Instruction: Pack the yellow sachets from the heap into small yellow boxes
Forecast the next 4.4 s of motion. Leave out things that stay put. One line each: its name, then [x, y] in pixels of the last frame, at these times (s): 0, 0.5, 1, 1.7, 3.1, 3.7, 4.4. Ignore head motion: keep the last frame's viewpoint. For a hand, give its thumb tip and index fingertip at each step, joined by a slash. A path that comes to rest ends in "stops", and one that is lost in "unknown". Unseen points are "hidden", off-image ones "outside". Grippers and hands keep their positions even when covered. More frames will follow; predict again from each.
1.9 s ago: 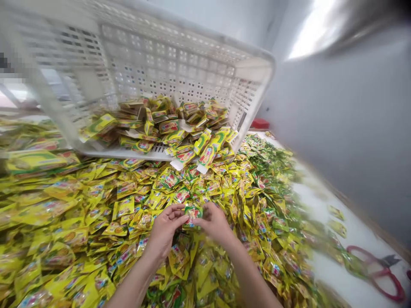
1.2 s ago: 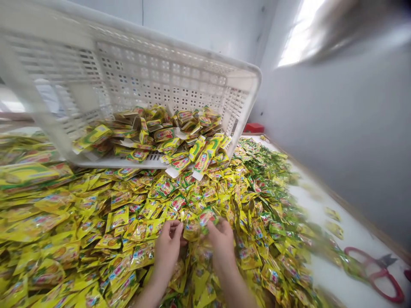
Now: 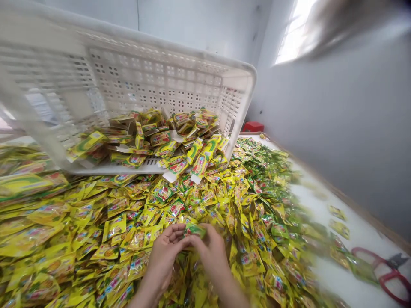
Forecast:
green sachet: [195, 230] [209, 241] [188, 301] hidden hidden hidden hidden
small yellow box: [202, 163] [203, 160] outside outside outside outside outside
left hand: [192, 234]/[188, 227] [207, 174]/[197, 167] outside/[168, 293] outside/[178, 303] outside outside outside
right hand: [194, 236]/[198, 227] [207, 246]/[211, 236] [181, 307]/[185, 288] outside outside outside outside

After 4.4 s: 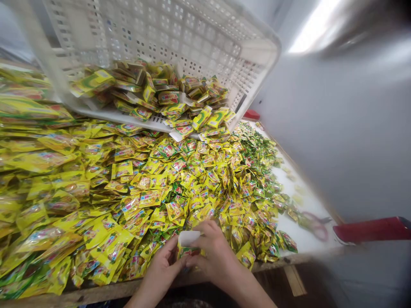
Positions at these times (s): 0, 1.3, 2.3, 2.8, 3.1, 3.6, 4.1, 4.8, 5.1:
yellow-green sachet: hidden hidden hidden hidden [187, 161] [176, 170] [191, 172] [191, 216] hidden
small yellow box: hidden hidden hidden hidden hidden [125, 100] [154, 170] [184, 232] [180, 244]
left hand: [192, 252]/[191, 234] [186, 248]/[188, 237] [189, 256]/[196, 243] unknown
right hand: [188, 261]/[189, 250] [189, 245]/[187, 242] [200, 229]/[196, 232] [195, 183]/[193, 174] [182, 165]/[185, 159] [181, 172]/[177, 168] [194, 169]/[192, 172] [198, 215]/[193, 210] [189, 234]/[190, 238]

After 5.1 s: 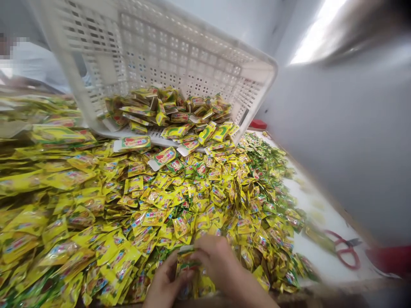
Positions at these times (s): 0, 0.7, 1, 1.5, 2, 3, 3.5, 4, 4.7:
small yellow box: [186, 264] [185, 274] [188, 274] [188, 280] [187, 271] hidden hidden hidden hidden
green sachet: hidden hidden hidden hidden hidden hidden [201, 168] [167, 199] [174, 198]
left hand: [194, 267]/[194, 248] [192, 280]/[194, 256] [191, 281]/[194, 261] [185, 273]/[193, 266] [185, 260]/[189, 253] unknown
right hand: [195, 252]/[196, 257] [188, 276]/[185, 274] [190, 277]/[186, 276] [197, 273]/[197, 271] [192, 262]/[192, 257] [195, 191]/[193, 185] [196, 172]/[200, 167] [162, 201]/[171, 195] [172, 199]/[179, 197]

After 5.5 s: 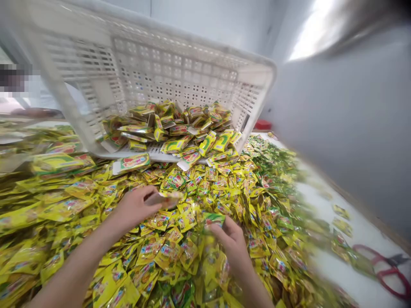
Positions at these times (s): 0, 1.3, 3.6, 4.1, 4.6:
small yellow box: [162, 200] outside hidden hidden hidden
green sachet: hidden hidden [189, 218] [186, 220] [201, 232]
small yellow box: [133, 163] [133, 163] [133, 163] [132, 164] [152, 203]
left hand: [163, 203]/[160, 200] outside/[189, 300] unknown
right hand: [212, 226]/[211, 228] outside/[197, 302] [186, 220]/[191, 210] [187, 224]/[188, 215] [194, 235]/[198, 233]

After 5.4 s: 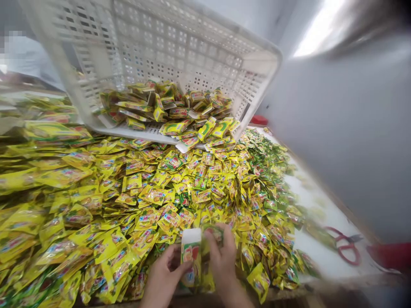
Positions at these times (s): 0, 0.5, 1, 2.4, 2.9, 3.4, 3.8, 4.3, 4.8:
green sachet: [214, 234] [191, 251] hidden hidden hidden hidden hidden hidden hidden
small yellow box: [191, 257] [188, 273] [187, 270] [187, 273] hidden hidden hidden hidden hidden
yellow sachet: hidden hidden hidden hidden hidden [200, 189] [197, 186] [202, 183] [197, 203]
left hand: [192, 259]/[190, 252] [192, 271]/[188, 265] [193, 269]/[196, 248] [186, 273]/[193, 265] unknown
right hand: [208, 233]/[209, 229] [199, 254]/[194, 259] [191, 262]/[190, 267] [197, 264]/[193, 263] [202, 195]/[205, 193] [198, 185]/[204, 183] [199, 183]/[204, 184] [204, 180]/[204, 183] [190, 207]/[191, 207]

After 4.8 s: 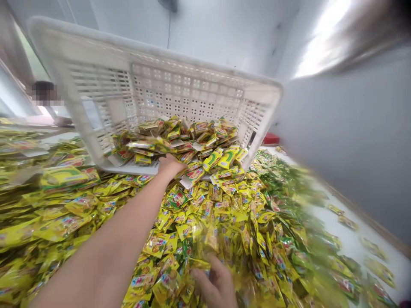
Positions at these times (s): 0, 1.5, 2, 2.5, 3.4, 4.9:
small yellow box: [177, 162] outside outside outside outside hidden
left hand: [182, 156]/[179, 154] outside unknown
right hand: [195, 267]/[197, 263] outside outside outside outside [208, 238]/[197, 219]

